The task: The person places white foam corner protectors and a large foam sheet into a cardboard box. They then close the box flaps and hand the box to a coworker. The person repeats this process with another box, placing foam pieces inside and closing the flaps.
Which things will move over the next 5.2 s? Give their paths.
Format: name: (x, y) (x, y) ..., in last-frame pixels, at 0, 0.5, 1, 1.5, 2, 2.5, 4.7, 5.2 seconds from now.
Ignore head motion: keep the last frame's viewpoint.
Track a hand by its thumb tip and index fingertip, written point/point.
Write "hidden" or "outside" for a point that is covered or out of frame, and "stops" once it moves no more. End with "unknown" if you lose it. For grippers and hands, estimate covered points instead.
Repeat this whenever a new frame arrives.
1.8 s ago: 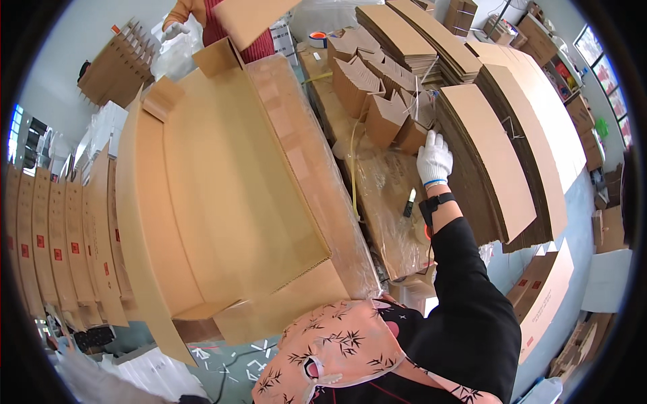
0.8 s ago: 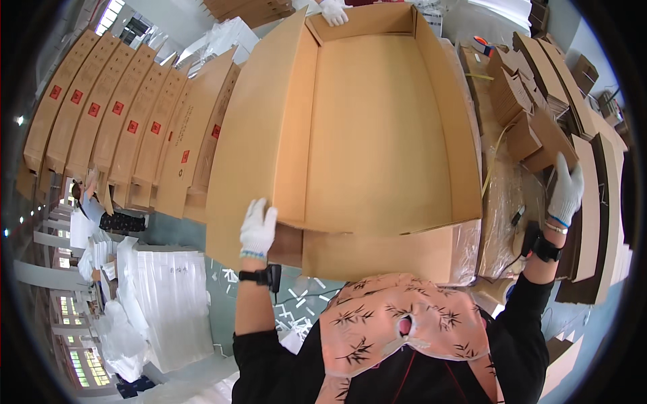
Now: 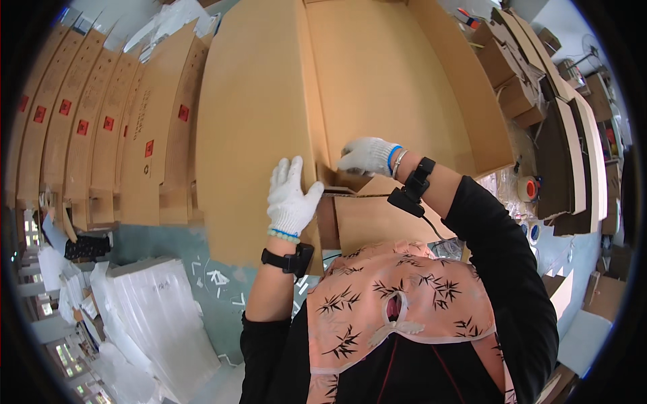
large open cardboard box: (364, 101) (393, 102) (376, 98) (391, 94) (394, 87) (387, 86) (367, 90) (386, 74)
folded cardboard corner piece: (334, 180) (372, 165) (372, 165) (372, 165) (372, 165) (372, 165) hidden hidden
folded cardboard corner piece: hidden (478, 171) (456, 162) (489, 139) (489, 139) (489, 139) hidden hidden
short cardboard liner strip: (573, 151) (573, 151) (573, 151) (573, 151) (569, 147) (569, 142) (389, 166) (397, 146)
left hand: (317, 186)/(294, 159) (309, 190)/(291, 163) (307, 177)/(298, 158) (291, 192)/(280, 172) (301, 182)/(293, 160) (288, 191)/(276, 169) (300, 152)/(300, 130) (327, 161)/(330, 137)
right hand: (346, 160)/(351, 163) (478, 163)/(485, 167) (444, 155)/(465, 157) (534, 137)/(538, 125) (565, 197)/(570, 198) (564, 197)/(568, 192) (452, 149)/(442, 143) (460, 228)/(473, 212)

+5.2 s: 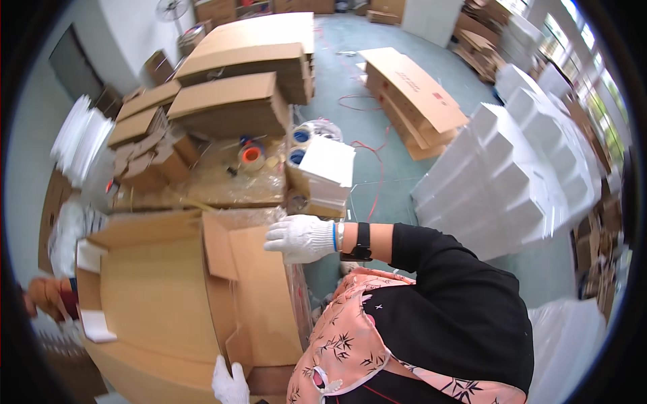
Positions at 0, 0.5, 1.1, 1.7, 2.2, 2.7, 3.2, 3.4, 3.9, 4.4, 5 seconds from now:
large open cardboard box: (167, 303) (185, 302) (185, 302) (185, 302) (185, 302) (185, 302) (185, 302) (192, 319) (190, 316) (186, 314) (191, 307)
short cardboard liner strip: (220, 308) (220, 308) (220, 308) (220, 308) (220, 308) (220, 308) (220, 308) (249, 309) hidden hidden (237, 304)
white foam corner protector: hidden hidden (520, 98) (465, 124) (334, 256) (166, 315) (168, 296) (193, 285) (241, 378) (233, 374) (233, 374)
white foam corner protector: hidden hidden (526, 97) (443, 102) (297, 250) (157, 300) (151, 284) (174, 271) (230, 368) (218, 359) (210, 243)
left hand: (236, 369)/(219, 361) (249, 345)/(225, 350) (307, 374)/(282, 385) (461, 206)/(416, 170) (304, 314)/(269, 321) outside outside (250, 365)/(241, 367) (259, 375)/(249, 377) (267, 377)/(250, 382) (266, 381)/(249, 384)
right hand: (286, 261)/(269, 249) (509, 110)/(510, 102) (529, 102)/(536, 103) (484, 95)/(466, 91) (318, 159)/(310, 187) (170, 271)/(157, 277) (160, 258)/(153, 267) (174, 236)/(163, 251) (243, 345)/(227, 361) (214, 357)/(204, 346) (215, 235)/(199, 230)

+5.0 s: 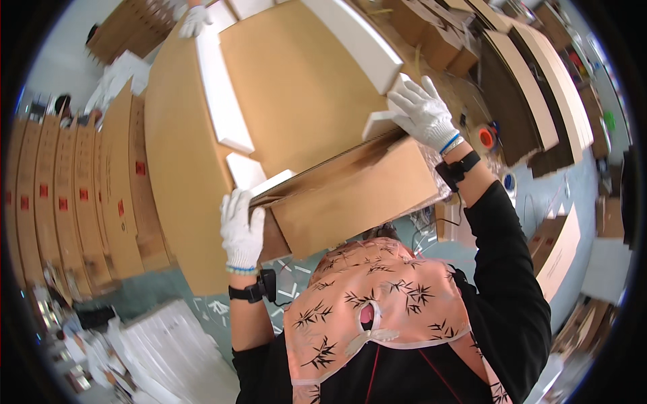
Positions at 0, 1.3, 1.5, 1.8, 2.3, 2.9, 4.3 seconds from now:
large open cardboard box: (298, 106) (295, 92) stops
white foam corner protector: (389, 113) (424, 106) stops
small square white foam pad: hidden (498, 214) (498, 213) (499, 216) (490, 223) (517, 183) (361, 149)
left hand: (257, 212)/(246, 196) (254, 215)/(244, 196) (253, 215)/(244, 197) (283, 208)/(276, 181) (473, 224)/(462, 220) (481, 186)/(479, 179) (404, 235)/(405, 218)
right hand: (400, 117)/(398, 98) (479, 236)/(490, 227) (475, 235)/(484, 225) (489, 234)/(504, 239) (502, 235)/(510, 235) (532, 211)/(534, 196) (572, 159)/(581, 158)

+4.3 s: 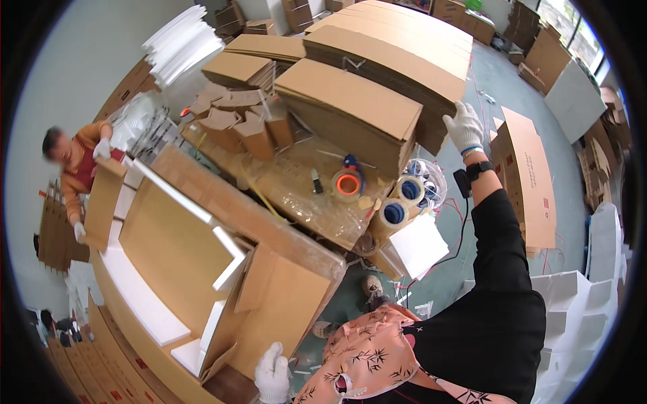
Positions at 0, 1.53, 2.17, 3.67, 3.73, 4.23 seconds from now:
long cardboard liner strip: (384, 59) (257, 371) (180, 330) (205, 339) stops
left hand: (284, 360)/(277, 348) (152, 385)/(153, 359) (146, 372)/(140, 366) unknown
right hand: (445, 117)/(456, 103) (417, 303)/(400, 288) (207, 240)/(185, 205) (224, 374)/(201, 374) (230, 397)/(208, 399) outside

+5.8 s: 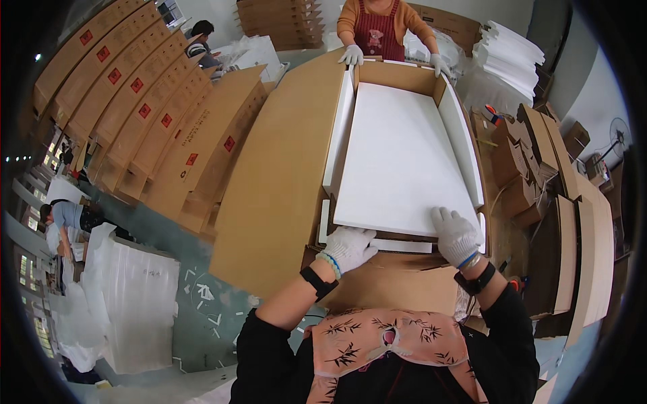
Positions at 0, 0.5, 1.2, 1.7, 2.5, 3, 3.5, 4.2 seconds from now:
large open cardboard box: (384, 172) (384, 172) (380, 169) (307, 123) hidden hidden hidden hidden
large white foam sheet: (399, 162) (396, 161) (400, 164) (295, 111) hidden hidden hidden hidden
left hand: (374, 247)/(369, 235) (286, 285)/(279, 267) (283, 346)/(276, 343) (333, 303)/(331, 299) (460, 392)/(458, 388) (486, 391)/(483, 388) (471, 385)/(468, 382) outside/(464, 403)
right hand: (444, 230)/(438, 209) (378, 241)/(365, 234) (434, 238)/(426, 227) (434, 370)/(440, 361) (487, 398)/(484, 393) outside outside outside

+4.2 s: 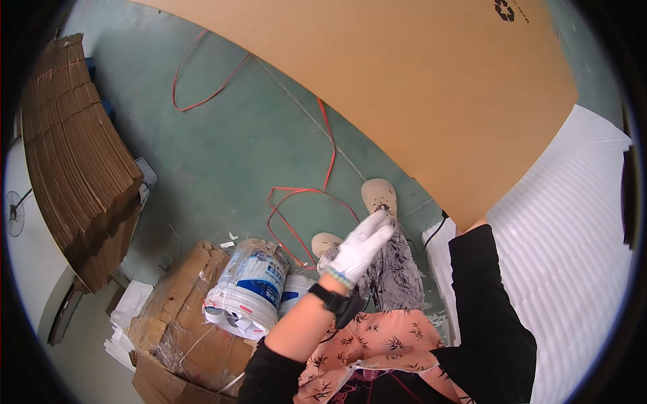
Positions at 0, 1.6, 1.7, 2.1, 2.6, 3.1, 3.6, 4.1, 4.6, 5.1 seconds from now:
large printed cardboard box: (425, 81) hidden hidden hidden hidden outside outside outside outside outside

